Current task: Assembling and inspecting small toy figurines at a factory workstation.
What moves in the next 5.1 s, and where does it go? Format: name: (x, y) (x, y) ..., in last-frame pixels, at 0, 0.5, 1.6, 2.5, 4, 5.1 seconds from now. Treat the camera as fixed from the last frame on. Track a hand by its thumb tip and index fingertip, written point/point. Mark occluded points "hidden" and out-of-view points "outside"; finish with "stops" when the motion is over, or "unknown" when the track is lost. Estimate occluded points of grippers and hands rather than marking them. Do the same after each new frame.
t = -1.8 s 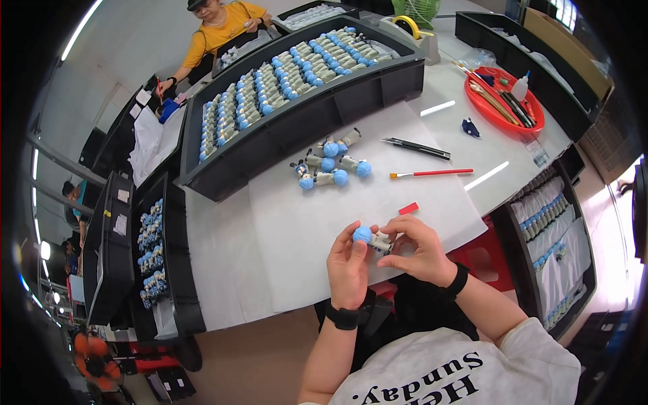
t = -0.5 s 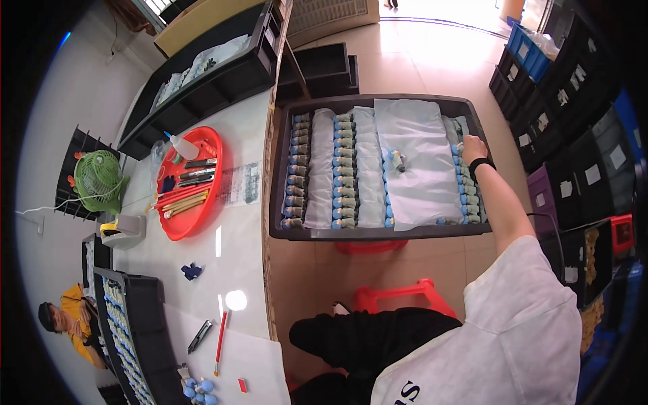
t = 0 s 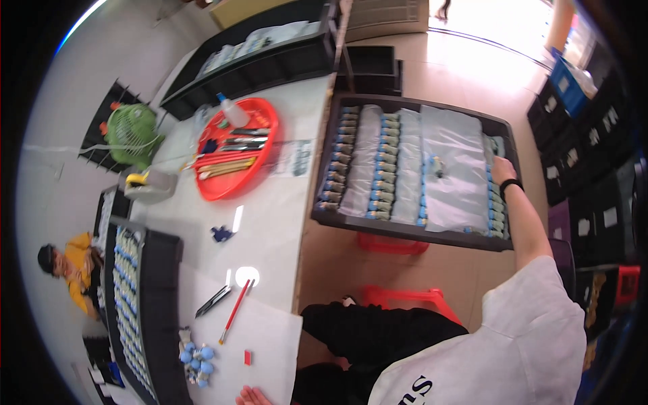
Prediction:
blue-haired toy figurine: (188, 335) (188, 335) (245, 377) (251, 385) (251, 384) (255, 375)
black craft knife and pen tool: (214, 301) (214, 301) (214, 301) (214, 301) (214, 301) (210, 284)
left hand: (247, 404)/(239, 394) (260, 388)/(252, 382) (246, 392)/(240, 377) (247, 393)/(240, 378) (247, 392)/(242, 378) (265, 382)/(240, 369)
right hand: (499, 164)/(497, 160) (308, 141)/(296, 133) (254, 386)/(243, 369) (271, 391)/(246, 374) (268, 391)/(246, 375) (214, 293)/(202, 291)

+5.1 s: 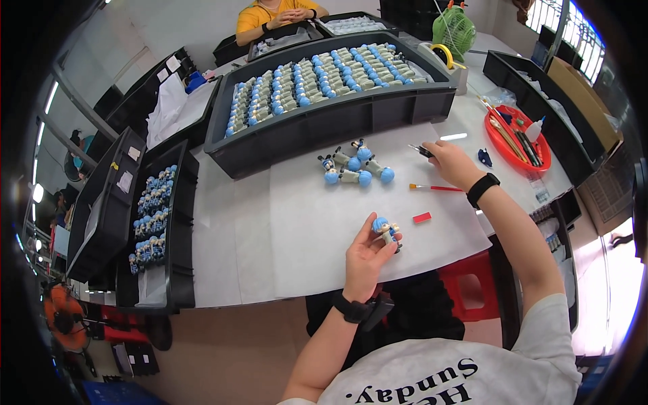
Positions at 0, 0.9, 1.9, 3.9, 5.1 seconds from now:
black craft knife and pen tool: (433, 156) (440, 225) (438, 230) stops
right hand: (431, 163)/(425, 151) (408, 236)/(410, 224) (403, 237)/(409, 231) stops

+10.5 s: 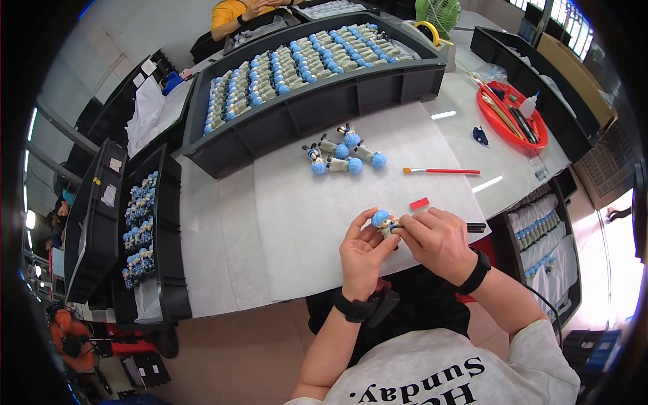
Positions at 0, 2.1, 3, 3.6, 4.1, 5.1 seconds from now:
black craft knife and pen tool: (440, 227) (432, 233) (428, 147) stops
red-handled paintbrush: (442, 171) (442, 171) (437, 171) (469, 208) (453, 240) (447, 176)
left hand: (395, 238)/(378, 208) (396, 236)/(376, 205) (370, 220)/(373, 208) (374, 222)/(374, 208) (373, 222)/(373, 209) (367, 221)/(375, 209)
right hand: (406, 230)/(409, 224) (403, 245)/(405, 233) (432, 177)/(429, 165) (435, 214)/(432, 198) (407, 237)/(408, 230) (443, 171)/(434, 160)

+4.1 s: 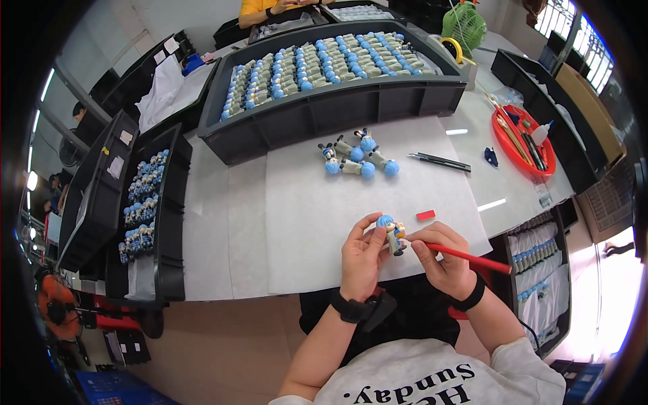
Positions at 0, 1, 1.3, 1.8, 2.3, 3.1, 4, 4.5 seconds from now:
red-handled paintbrush: (456, 253) (456, 191) (460, 195) stops
right hand: (412, 245)/(414, 239) (452, 186)/(446, 174) (413, 234)/(405, 224) (407, 236)/(397, 227) (406, 246)/(408, 223) (408, 248)/(414, 222) (408, 255)/(417, 227) (400, 239)/(398, 222)

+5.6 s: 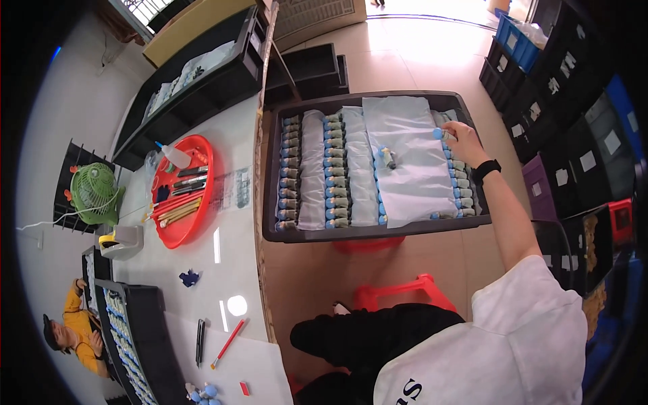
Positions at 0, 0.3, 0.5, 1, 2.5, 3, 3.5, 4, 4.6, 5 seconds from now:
blue-haired toy figurine: hidden hidden hidden hidden (204, 395) outside outside outside stops
left hand: outside outside outside outside outside/(256, 404) outside outside outside outside outside
right hand: (448, 142)/(444, 129) (464, 137)/(457, 128) (454, 139)/(448, 132) (450, 141)/(441, 135) (216, 378)/(197, 371) outside outside outside/(263, 403) (195, 359)/(184, 350) (205, 334)/(198, 334)

